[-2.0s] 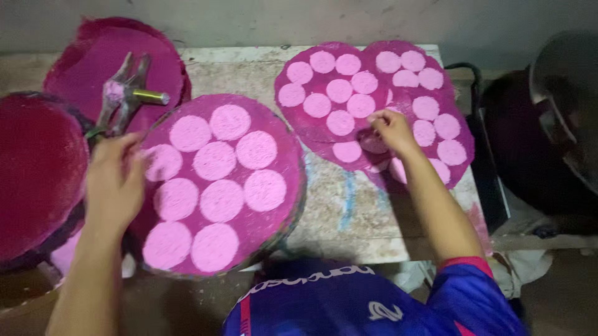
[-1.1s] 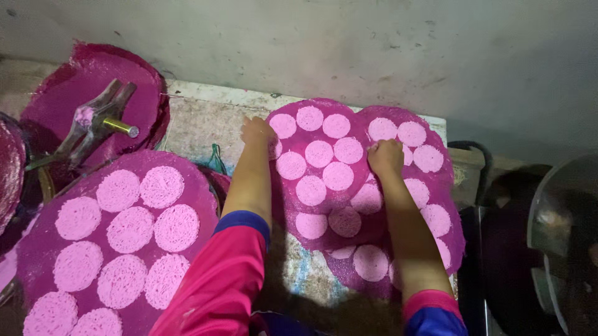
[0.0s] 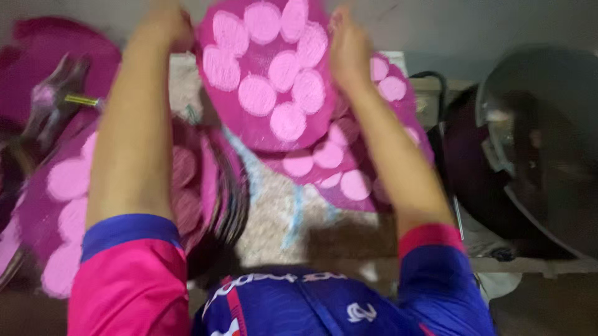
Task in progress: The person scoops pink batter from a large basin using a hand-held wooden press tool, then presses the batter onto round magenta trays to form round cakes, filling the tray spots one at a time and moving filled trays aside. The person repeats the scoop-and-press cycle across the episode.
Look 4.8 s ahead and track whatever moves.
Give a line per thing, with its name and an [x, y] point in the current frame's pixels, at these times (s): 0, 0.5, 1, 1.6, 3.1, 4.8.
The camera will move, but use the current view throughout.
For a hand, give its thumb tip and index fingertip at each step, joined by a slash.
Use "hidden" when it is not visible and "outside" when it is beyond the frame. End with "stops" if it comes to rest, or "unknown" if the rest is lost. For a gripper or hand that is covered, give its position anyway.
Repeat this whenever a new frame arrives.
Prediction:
magenta mesh sheet with pink cakes: [266, 70] [166, 110] [170, 166] [227, 177] [227, 177] [455, 156]
stack of round woven trays with green cord handles: [149, 205] [149, 205] [149, 205] [149, 205] [186, 213] [424, 252]
right hand: [339, 21]/[338, 17] [264, 26]/[270, 30] [236, 93]/[239, 86] [324, 273]/[320, 266] [415, 266]/[419, 213] outside

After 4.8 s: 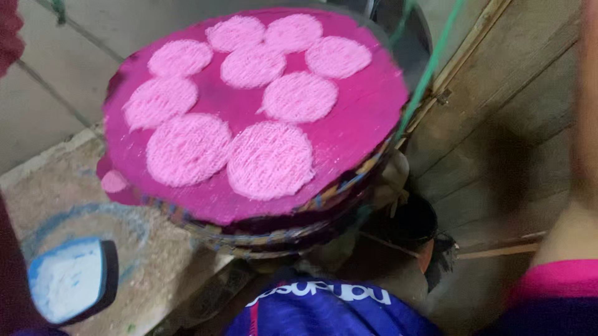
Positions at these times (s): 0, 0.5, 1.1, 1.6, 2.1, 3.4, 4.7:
magenta mesh sheet with pink cakes: [252, 107] [318, 9] [287, 28] [277, 26] [258, 38] hidden hidden
stack of round woven trays with green cord handles: [257, 159] [309, 58] [292, 55] [284, 50] [264, 64] hidden hidden
large domed metal lid: hidden hidden outside outside outside [302, 11] [285, 42]
left hand: [255, 177]/[257, 180] outside outside outside [126, 93]/[121, 81] [288, 101]/[281, 73] [260, 114]/[246, 89]

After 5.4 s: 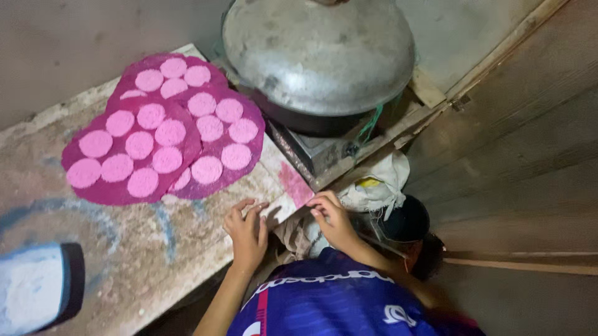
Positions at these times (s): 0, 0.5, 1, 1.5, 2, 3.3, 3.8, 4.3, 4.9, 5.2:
blue square container of white powder: [28, 291] [28, 291] [28, 291] [16, 285] outside hidden hidden hidden hidden hidden
round dark-rimmed tray with red mesh: hidden hidden outside outside outside [66, 265] [11, 296] stops
magenta mesh sheet with pink cakes: [131, 149] [131, 149] [131, 149] [131, 149] [131, 149] [131, 149] [131, 149] [136, 154] [147, 160] [130, 156]
left hand: [262, 220]/[264, 206] [226, 269]/[222, 256] [64, 300]/[41, 288] [37, 332]/[22, 317] outside outside outside [71, 173]/[79, 168] [88, 161]/[69, 161] [81, 154]/[74, 153]
right hand: [315, 214]/[311, 208] [297, 282]/[292, 275] [198, 269]/[194, 262] [141, 246]/[137, 233] [18, 276]/[18, 270] [177, 211]/[173, 188] [173, 187]/[174, 181] [200, 112]/[198, 108] [185, 112]/[188, 112] [168, 107]/[169, 106]

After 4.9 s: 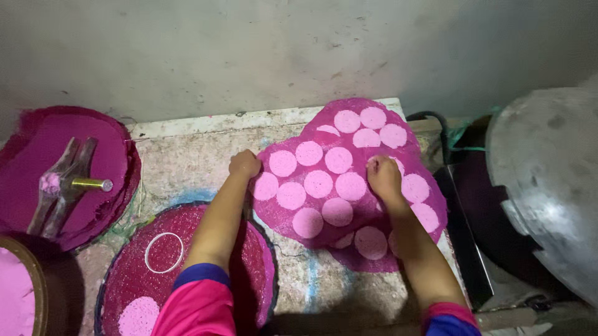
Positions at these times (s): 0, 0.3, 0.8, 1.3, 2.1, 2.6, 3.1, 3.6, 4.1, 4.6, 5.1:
round dark-rimmed tray with red mesh: [187, 280] [187, 280] [187, 280] [187, 280] [231, 270] [218, 278] [225, 278] stops
magenta mesh sheet with pink cakes: [313, 189] [311, 187] [278, 154] [278, 160] stops
white plastic ring mold: [164, 252] [164, 252] [164, 252] [164, 252] [196, 246] [191, 268] [203, 291] [173, 307] [187, 303] stops
wooden hand press with brass nozzle: [62, 185] [62, 185] [62, 185] [62, 185] [62, 185] [62, 185] [62, 185] [82, 176] [95, 154] outside [312, 331]
left hand: [262, 159]/[247, 152] [265, 156]/[259, 152] [224, 140]/[219, 138] [150, 190]/[150, 189] [172, 278]/[196, 271] [192, 290]/[192, 269] outside/[177, 308] [105, 184]/[70, 152] [117, 171]/[89, 128] [181, 316]/[198, 325] [178, 252]/[176, 232]
right hand: [368, 161]/[369, 161] [366, 159]/[366, 156] [331, 121]/[332, 119] [324, 228]/[324, 216] [328, 282]/[326, 264] [303, 261]/[305, 251] [233, 263]/[230, 254] [218, 294]/[217, 278] [283, 306]/[287, 288] outside outside

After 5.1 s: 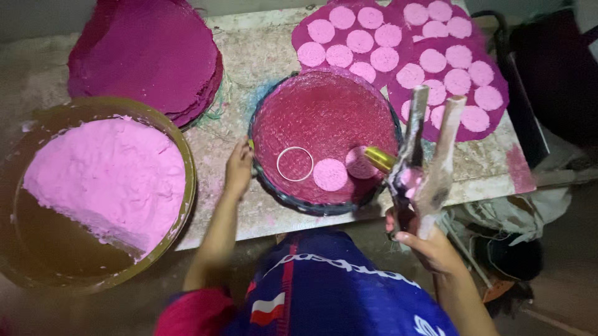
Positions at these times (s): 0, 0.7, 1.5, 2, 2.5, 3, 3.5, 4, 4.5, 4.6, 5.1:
white plastic ring mold: [295, 163] [321, 182] hidden hidden [320, 182] [320, 182] [320, 182] [319, 181] [275, 124] stops
wooden hand press with brass nozzle: [420, 173] [417, 172] [344, 173] [324, 172] [322, 157] [328, 153] [313, 156] [432, 168] [380, 181] [348, 218] [377, 277]
left hand: [251, 151]/[245, 135] [325, 204]/[312, 159] [268, 120]/[288, 126] [253, 132]/[268, 138] [250, 114]/[266, 124] [259, 118]/[274, 126] [236, 114]/[266, 113] [322, 205]/[314, 148] [336, 195]/[351, 144] [352, 221]/[362, 191] [349, 294]/[349, 271]
right hand: [397, 236]/[394, 201] [421, 225]/[401, 196] [381, 173]/[386, 213] [349, 178]/[371, 209] [343, 167]/[353, 168] [350, 161]/[365, 172] [342, 165]/[345, 168] [448, 203]/[415, 200] [411, 212]/[406, 205] [396, 247]/[407, 217] [427, 272]/[421, 252]

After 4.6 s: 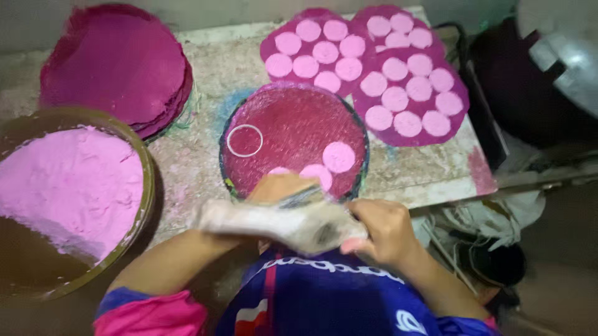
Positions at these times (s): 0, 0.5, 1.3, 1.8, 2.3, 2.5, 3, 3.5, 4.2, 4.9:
wooden hand press with brass nozzle: [304, 222] [323, 279] [54, 212] outside outside outside [19, 220] [64, 203] outside outside
large olive basin of pink batter: [58, 201] [58, 201] outside [28, 195] stops
flat metal batter knife: hidden hidden hidden [81, 227] [103, 222] [126, 220] [83, 197] [16, 216] outside [1, 194]
left hand: [310, 226]/[319, 195] [297, 296]/[300, 274] [63, 239]/[71, 235] [20, 226]/[12, 223] [34, 228]/[26, 223] [25, 228]/[16, 222] [45, 216]/[8, 182] [79, 210]/[79, 194] outside outside
right hand: [349, 249]/[362, 219] [367, 270]/[370, 253] [102, 176]/[80, 156] [106, 233]/[111, 218] [131, 222]/[134, 217] [158, 217]/[165, 214] [109, 192]/[113, 190] [53, 225]/[48, 216] [29, 208]/[26, 195] [43, 209]/[8, 186]

